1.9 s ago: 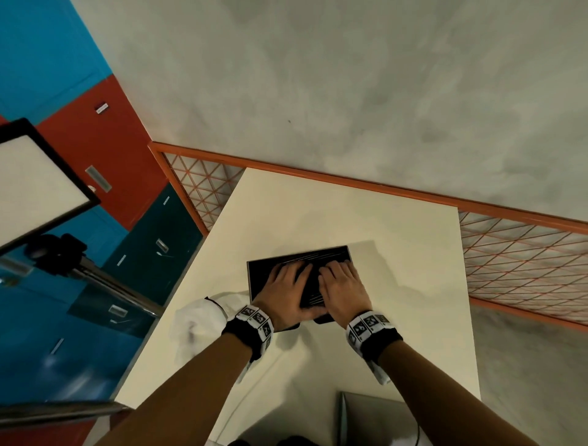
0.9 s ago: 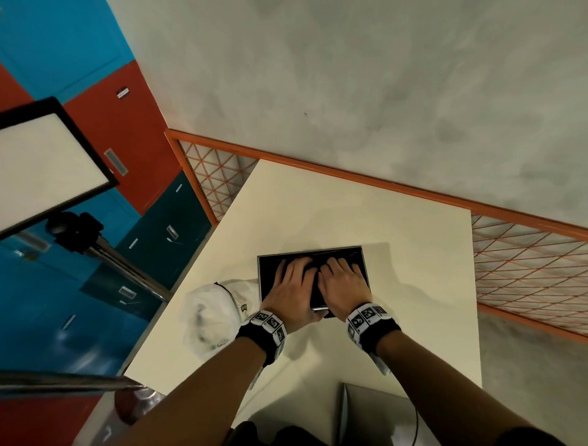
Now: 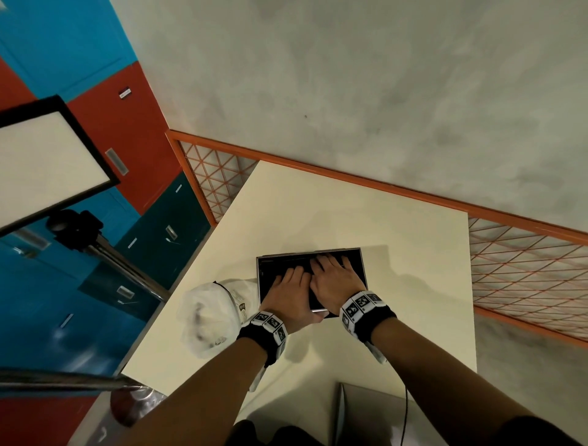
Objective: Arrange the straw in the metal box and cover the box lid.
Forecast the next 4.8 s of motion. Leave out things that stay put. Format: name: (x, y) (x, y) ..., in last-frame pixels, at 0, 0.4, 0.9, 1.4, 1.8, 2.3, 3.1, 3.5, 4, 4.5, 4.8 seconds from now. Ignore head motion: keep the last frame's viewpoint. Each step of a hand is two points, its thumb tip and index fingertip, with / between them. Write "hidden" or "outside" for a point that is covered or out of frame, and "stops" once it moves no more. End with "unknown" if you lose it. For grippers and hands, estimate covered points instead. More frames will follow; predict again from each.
left hand: (327, 312)/(310, 281) (327, 315)/(310, 273) (327, 313)/(309, 277) (326, 312)/(307, 274) (326, 309)/(308, 274) (327, 308)/(313, 261) (327, 312)/(304, 285) (327, 313)/(305, 285) (327, 314)/(306, 288) (327, 313)/(308, 279) (328, 314)/(308, 272)
right hand: (313, 279)/(315, 264) (314, 283)/(318, 278) (317, 267)/(321, 270) (316, 265)/(322, 274) (318, 262)/(318, 262) (322, 269)/(318, 266) (310, 271)/(303, 263) (310, 269)/(305, 260) (312, 269)/(308, 261) (312, 269)/(314, 276) (313, 266)/(311, 273)

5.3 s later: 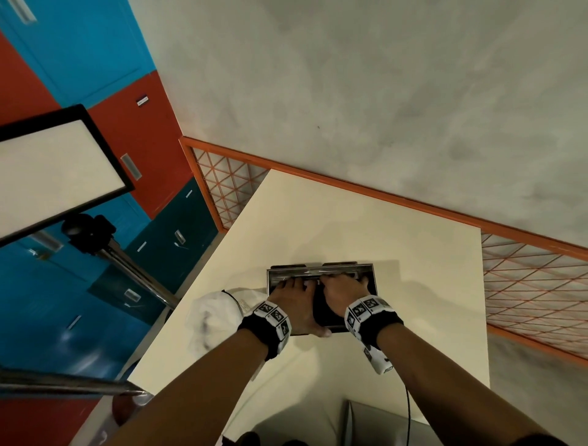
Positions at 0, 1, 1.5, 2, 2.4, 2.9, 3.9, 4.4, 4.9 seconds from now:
left hand: (331, 334)/(314, 283) (339, 327)/(327, 279) (322, 343)/(320, 286) (326, 332)/(314, 288) (325, 333)/(316, 288) (324, 334)/(316, 294) (327, 334)/(316, 299) (328, 331)/(313, 304) (327, 325)/(316, 294)
right hand: (328, 286)/(324, 288) (323, 290)/(328, 290) (324, 289)/(325, 289) (332, 337)/(323, 285) (330, 331)/(321, 285) (328, 332)/(324, 293) (329, 334)/(329, 299) (330, 329)/(331, 301) (329, 327)/(326, 292)

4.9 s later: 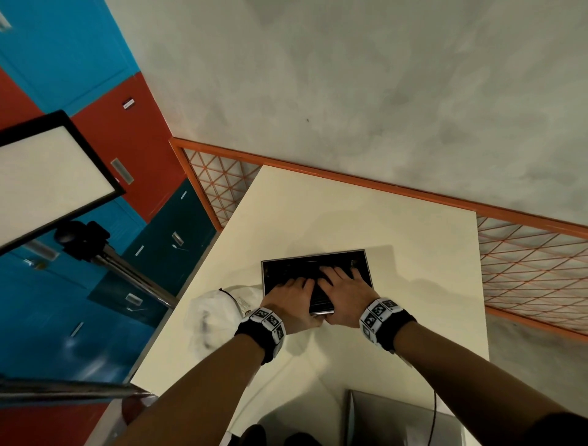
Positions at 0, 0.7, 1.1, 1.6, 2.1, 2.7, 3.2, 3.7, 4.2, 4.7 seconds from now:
right hand: (326, 319)/(322, 284) (325, 318)/(321, 283) (329, 322)/(322, 290) (329, 330)/(320, 289) (329, 326)/(326, 297) (329, 322)/(324, 290) (327, 319)/(322, 287) (327, 320)/(320, 286) (331, 325)/(326, 295) (328, 316)/(323, 290)

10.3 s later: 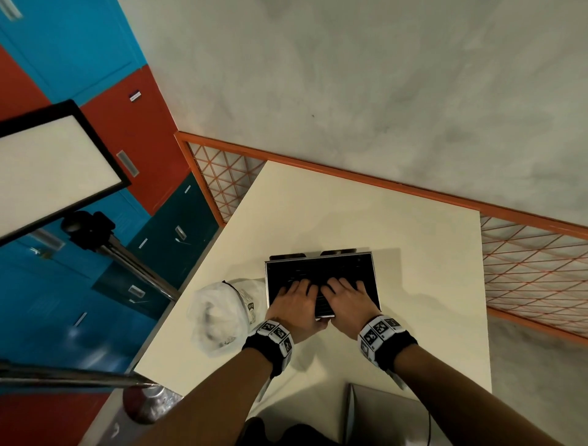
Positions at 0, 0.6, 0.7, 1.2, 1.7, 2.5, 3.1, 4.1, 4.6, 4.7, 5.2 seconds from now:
left hand: (326, 319)/(316, 292) (326, 310)/(313, 282) (327, 311)/(313, 285) (327, 311)/(313, 291) (328, 311)/(314, 288) (327, 313)/(315, 284) (325, 317)/(314, 297) (326, 307)/(314, 282) stops
right hand: (336, 317)/(328, 294) (329, 307)/(323, 281) (331, 311)/(325, 286) (331, 313)/(326, 290) (332, 309)/(324, 287) (331, 311)/(322, 286) (336, 322)/(330, 300) (327, 308)/(322, 283) (333, 314)/(326, 293) (334, 313)/(329, 296) (332, 313)/(321, 284)

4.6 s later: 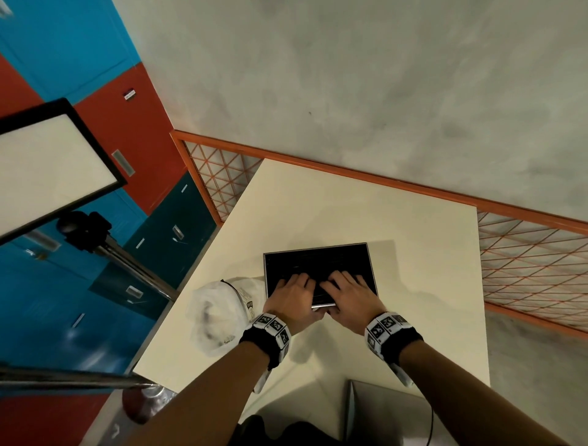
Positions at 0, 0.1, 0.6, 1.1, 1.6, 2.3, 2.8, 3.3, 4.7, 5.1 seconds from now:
left hand: (325, 307)/(313, 284) (324, 308)/(316, 287) (326, 307)/(312, 290) (325, 309)/(316, 289) (313, 309)/(311, 294) (311, 312)/(311, 297) (311, 312)/(313, 289) (310, 314)/(314, 304) (314, 315)/(312, 304) (314, 310)/(314, 296)
right hand: (333, 311)/(325, 291) (333, 310)/(327, 293) (332, 310)/(320, 281) (331, 309)/(323, 288) (329, 311)/(319, 290) (334, 314)/(321, 293) (329, 322)/(317, 302) (331, 313)/(323, 296) (328, 320)/(319, 303) (331, 310)/(322, 294)

